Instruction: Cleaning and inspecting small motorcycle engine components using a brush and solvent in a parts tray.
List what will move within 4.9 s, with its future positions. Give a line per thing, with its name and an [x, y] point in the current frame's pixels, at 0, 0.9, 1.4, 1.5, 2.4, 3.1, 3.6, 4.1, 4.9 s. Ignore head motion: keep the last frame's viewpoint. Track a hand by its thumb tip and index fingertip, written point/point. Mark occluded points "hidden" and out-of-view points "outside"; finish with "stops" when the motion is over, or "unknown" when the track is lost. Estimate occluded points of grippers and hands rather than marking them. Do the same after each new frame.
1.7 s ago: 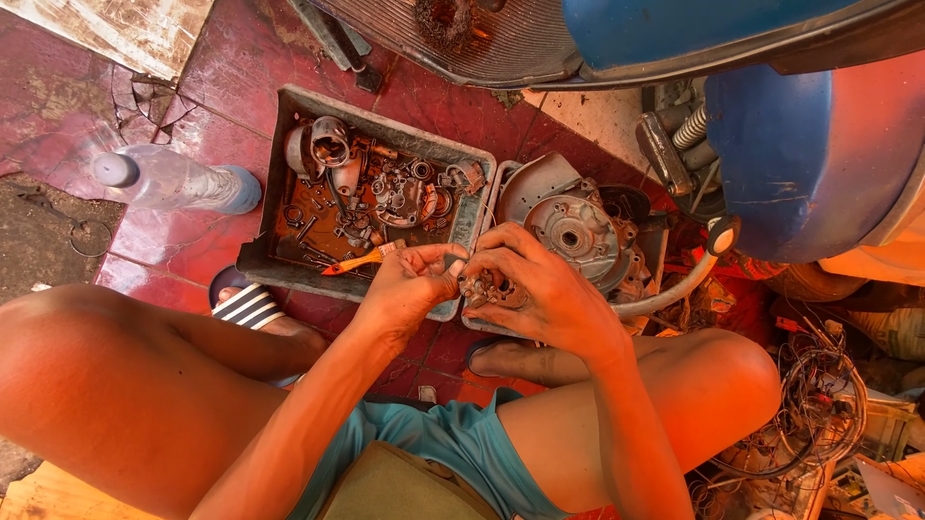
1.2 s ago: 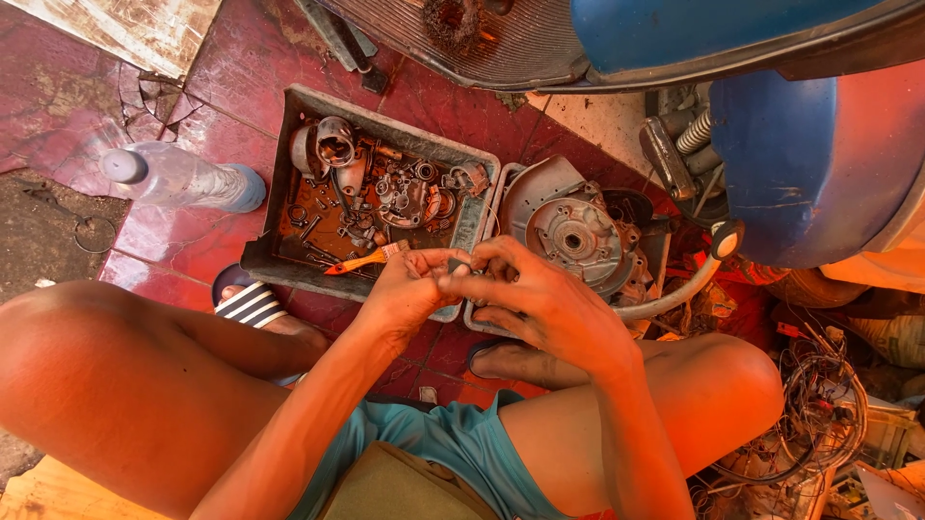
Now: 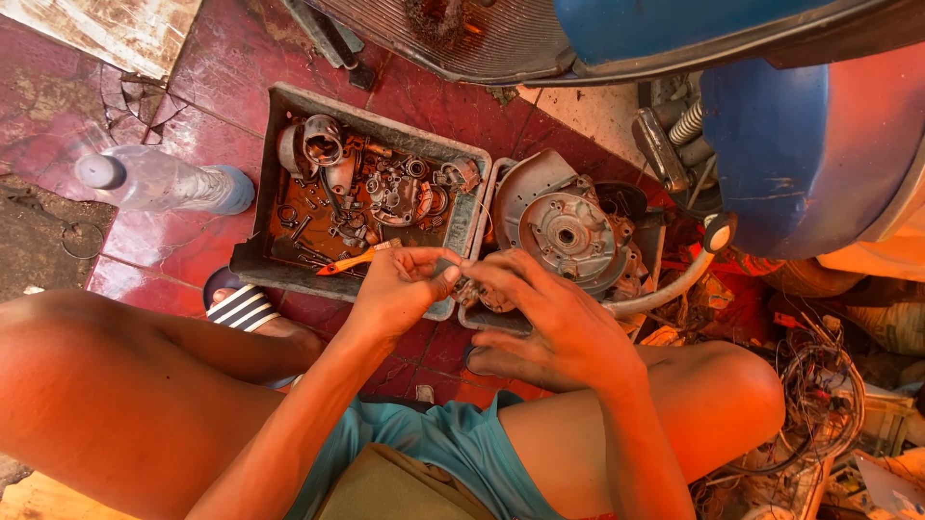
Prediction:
small throttle slide with metal cap and rod: [462, 283] [461, 276] [460, 273] [463, 269] [456, 264] [453, 276] [450, 278] [463, 272] [464, 277]
left hand: [458, 273]/[460, 261] [460, 269]/[462, 253] [452, 260]/[452, 248] [448, 256]/[449, 245] [443, 253]/[443, 242] [457, 274]/[455, 252] [462, 285]/[459, 250] [455, 265]/[456, 254] [457, 265]/[456, 251]
right hand: [471, 345]/[462, 273] [463, 298]/[465, 278] [467, 302]/[479, 273] [465, 290]/[483, 260] [455, 278]/[471, 237] [453, 303]/[459, 267] [453, 291]/[447, 260] [468, 289]/[466, 260] [481, 313]/[481, 279]

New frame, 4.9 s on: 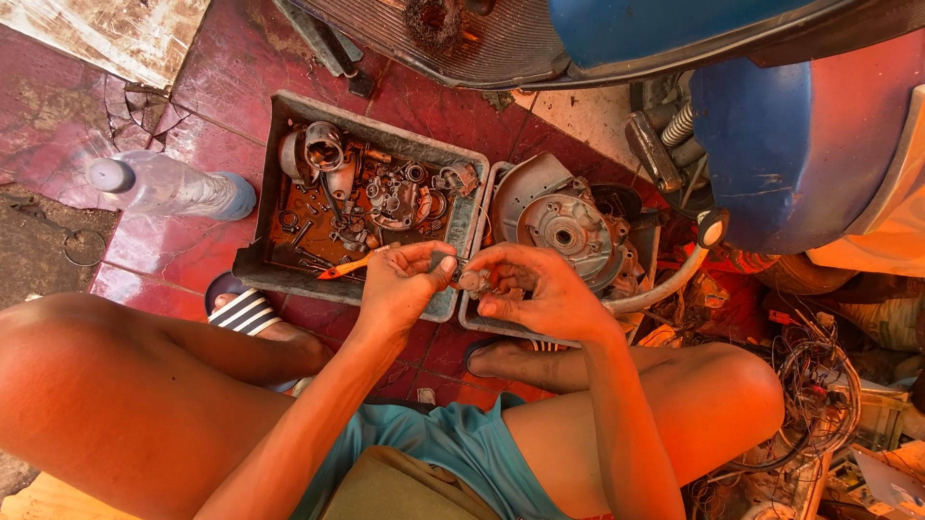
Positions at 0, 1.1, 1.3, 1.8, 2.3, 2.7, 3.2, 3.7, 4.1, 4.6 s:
grey metal carburetor body: [395, 201] [395, 201] [395, 201] [395, 201] [390, 180] [389, 183] [390, 185] [398, 180] [401, 186] [401, 224]
small throttle slide with metal cap and rod: [462, 274] [473, 265] [475, 259] [454, 221] [419, 219] [419, 209] [419, 203] [428, 189] [438, 168] [447, 171]
left hand: [455, 263]/[454, 250] [457, 250]/[458, 248] [429, 226]/[442, 239] [376, 235]/[364, 231] [398, 225]/[363, 202] [406, 224]/[363, 199] [403, 216]/[364, 202] [391, 196]/[388, 212] [384, 192]/[394, 194] [391, 184]/[404, 176]
right hand: [479, 308]/[479, 276] [502, 282]/[493, 261] [504, 270]/[496, 250] [467, 232]/[463, 210] [424, 228]/[426, 214] [419, 218]/[422, 204] [420, 212]/[420, 200] [433, 200]/[432, 188] [444, 176]/[438, 160] [454, 185]/[447, 166]

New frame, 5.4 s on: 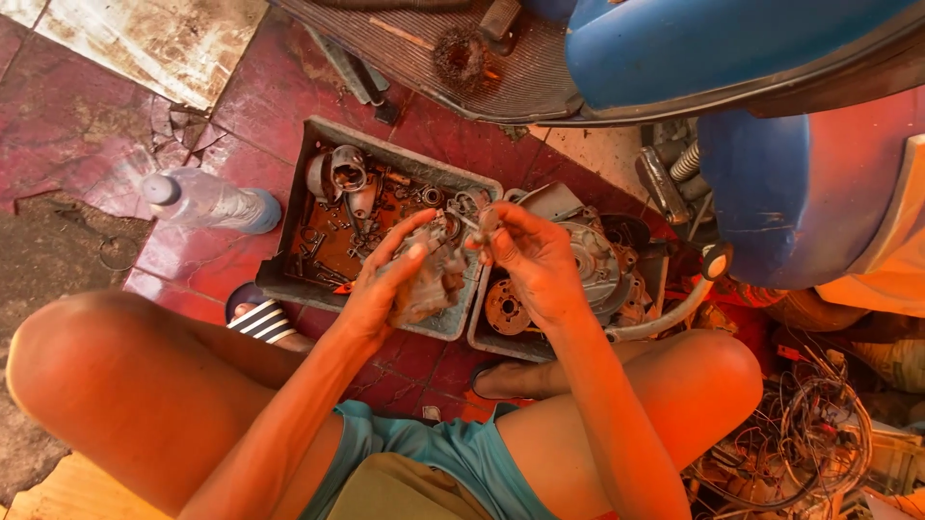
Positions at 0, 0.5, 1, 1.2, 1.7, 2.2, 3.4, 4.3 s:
grey metal carburetor body: [431, 272] [435, 287] [451, 285] [453, 281] [464, 272] [432, 272] [378, 300] [268, 293]
small throttle slide with metal cap and rod: [484, 222] [487, 229] [505, 241] [509, 240] [524, 227] [474, 219] [394, 260] [330, 264]
left hand: [432, 254]/[443, 214] [413, 261]/[421, 239] [441, 282]/[420, 254] [445, 290]/[419, 251] [460, 285]/[424, 233] [426, 250]/[425, 234] [374, 292]/[377, 259] [268, 282]/[269, 260]
right hand: [495, 230]/[486, 214] [494, 242]/[485, 221] [505, 255]/[500, 235] [519, 252]/[513, 232] [540, 240]/[528, 217] [486, 230]/[476, 212] [397, 256]/[385, 248] [312, 259]/[298, 261]

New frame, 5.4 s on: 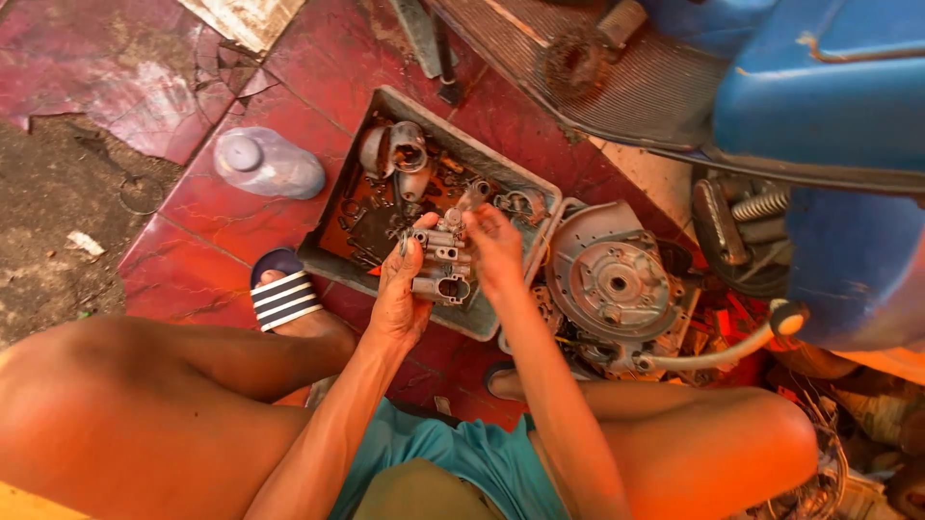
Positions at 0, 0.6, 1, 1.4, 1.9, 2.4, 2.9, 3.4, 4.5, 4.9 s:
grey metal carburetor body: [439, 264] [571, 318] [569, 305] [570, 298] [586, 321] [576, 318] [568, 320] [610, 346] stops
small throttle slide with metal cap and rod: [464, 212] [595, 240] [598, 244] [610, 244] [617, 287] [609, 299] [612, 305] [624, 314] [625, 345] [621, 351]
left hand: [410, 240]/[429, 217] [561, 283]/[573, 256] [567, 279]/[569, 257] [574, 304]/[565, 264] [586, 356]/[578, 296] [568, 354]/[577, 308] [552, 345]/[566, 295] [613, 335]/[609, 298] [602, 350]/[603, 342] [616, 351]/[615, 346]
right hand: [470, 219]/[483, 203] [613, 246]/[606, 231] [613, 248]/[607, 237] [627, 251]/[618, 238] [618, 289]/[617, 281] [608, 299]/[614, 286] [612, 307]/[620, 296] [645, 312]/[642, 291] [643, 360]/[650, 337] [648, 359]/[660, 334]

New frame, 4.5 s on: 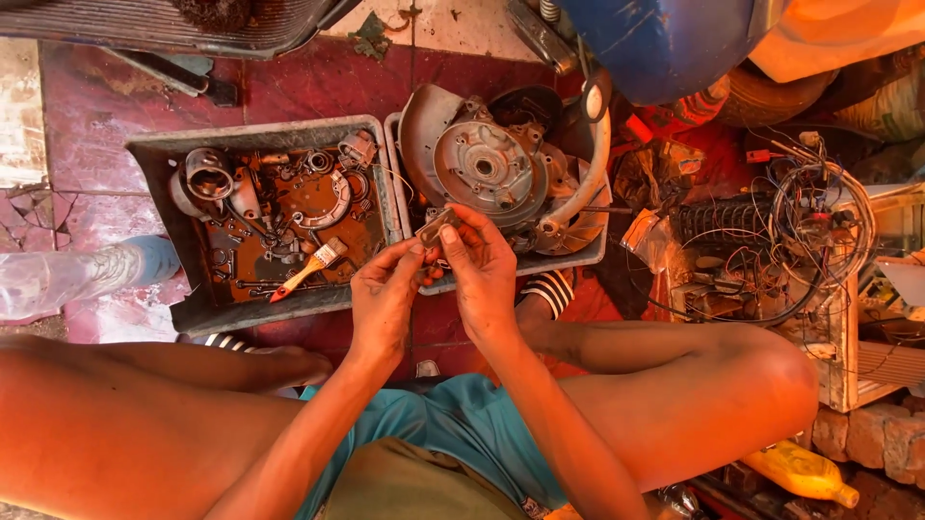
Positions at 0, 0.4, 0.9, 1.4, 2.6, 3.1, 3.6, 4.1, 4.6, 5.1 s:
small throttle slide with metal cap and rod: [432, 230] [421, 241] [422, 240] [430, 241] [432, 244] [434, 245] [437, 247] stops
right hand: [444, 234]/[449, 206] [451, 228]/[447, 198] [457, 242]/[444, 229] [459, 237]/[442, 230] [456, 244]/[455, 246] [452, 248]/[450, 252] [450, 239]/[445, 236] [447, 241]/[442, 234] [447, 241]/[435, 232] [453, 238]/[437, 227]

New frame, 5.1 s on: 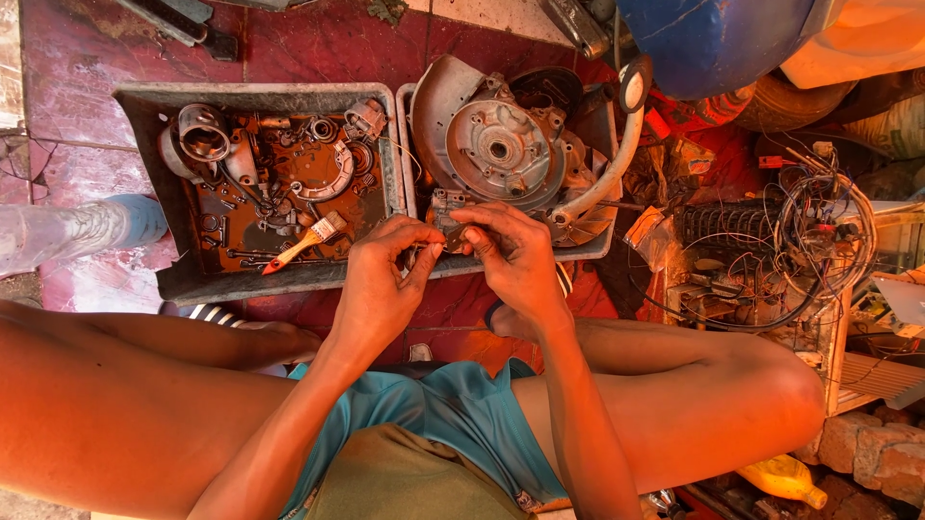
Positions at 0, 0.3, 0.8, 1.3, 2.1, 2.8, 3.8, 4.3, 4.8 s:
small throttle slide with metal cap and rod: [448, 240] [444, 239] [441, 235] [440, 231] stops
left hand: [436, 240]/[446, 238] [435, 240]/[439, 240] [419, 242]/[428, 246] [425, 233]/[420, 222] [431, 236]/[422, 191] [427, 233]/[427, 192] [424, 225]/[429, 201] [422, 225]/[427, 210] [418, 225]/[434, 209]
right hand: [469, 225]/[454, 212] [464, 227]/[450, 213] [459, 229]/[449, 215] [460, 225]/[449, 208] [477, 214]/[471, 195] [471, 220]/[465, 204] [475, 220]/[470, 209] [472, 220]/[469, 207] [465, 226]/[460, 213]

